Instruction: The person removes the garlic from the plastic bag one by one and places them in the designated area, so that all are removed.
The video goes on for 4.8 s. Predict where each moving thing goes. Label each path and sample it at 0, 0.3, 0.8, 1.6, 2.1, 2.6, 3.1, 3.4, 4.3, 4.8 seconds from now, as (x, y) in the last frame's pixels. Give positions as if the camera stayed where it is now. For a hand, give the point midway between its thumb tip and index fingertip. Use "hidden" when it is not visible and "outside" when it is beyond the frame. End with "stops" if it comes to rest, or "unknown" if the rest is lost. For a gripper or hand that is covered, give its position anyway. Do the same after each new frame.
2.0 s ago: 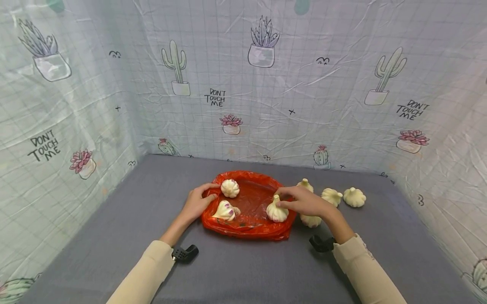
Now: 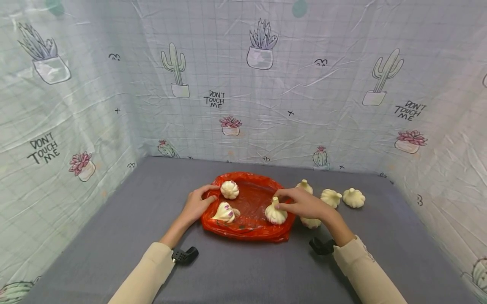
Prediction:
white garlic bulb: (275, 213) (275, 213) (273, 215) (272, 215) (271, 215) (269, 215) (272, 210) (276, 203) (284, 195) (296, 190)
right hand: (273, 207) (272, 207) (270, 211) (270, 211) (267, 209) (265, 209) (268, 203) (273, 196) (284, 188) (297, 184)

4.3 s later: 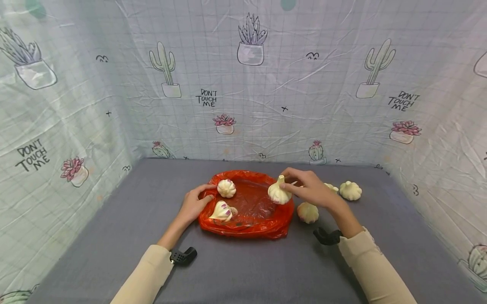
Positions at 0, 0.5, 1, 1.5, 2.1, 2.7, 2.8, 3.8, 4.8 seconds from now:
white garlic bulb: (279, 193) (291, 187) (317, 188) (340, 196) (340, 211) (340, 211) (341, 211) (338, 218) (338, 218)
right hand: (279, 185) (292, 180) (316, 181) (336, 188) (338, 202) (339, 203) (340, 203) (338, 210) (315, 188)

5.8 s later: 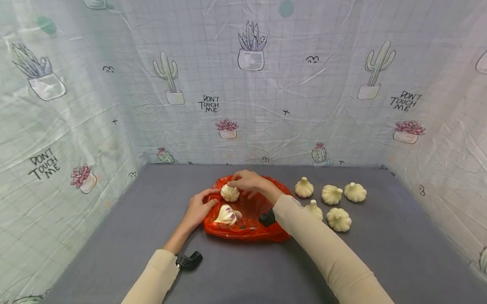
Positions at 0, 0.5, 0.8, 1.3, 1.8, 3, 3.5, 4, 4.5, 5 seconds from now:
white garlic bulb: (230, 193) (234, 202) (237, 205) (239, 200) (248, 186) (332, 183) (355, 195) (363, 208) (364, 211) (365, 213)
right hand: (228, 185) (228, 196) (229, 201) (232, 197) (243, 186) (328, 183) (355, 194) (364, 207) stops

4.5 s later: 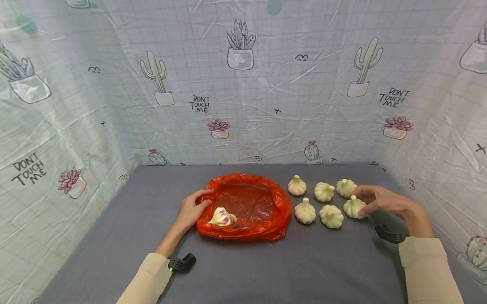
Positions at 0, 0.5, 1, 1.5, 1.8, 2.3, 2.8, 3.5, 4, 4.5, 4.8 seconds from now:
purple-streaked garlic bulb: (221, 217) (221, 217) (221, 217) (221, 217) (221, 217) (221, 217) (221, 217) (226, 217) (229, 217) (232, 216) (232, 213)
right hand: (354, 206) (358, 205) (355, 195) (328, 188) (297, 190) (240, 195) (213, 210) (220, 217) (224, 221) (227, 218) (229, 215)

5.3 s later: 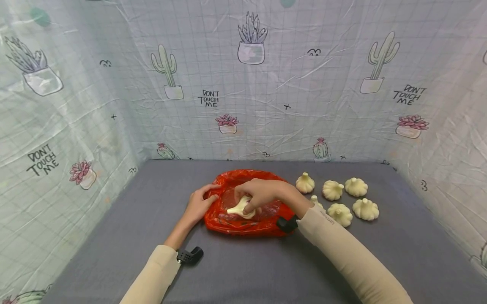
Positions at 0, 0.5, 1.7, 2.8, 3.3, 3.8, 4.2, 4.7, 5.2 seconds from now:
purple-streaked garlic bulb: (243, 208) (247, 209) (257, 214) (260, 209) (267, 200) (267, 202) (266, 205) stops
right hand: (240, 211) (244, 212) (253, 217) (253, 212) (260, 202) (259, 202) (258, 204) stops

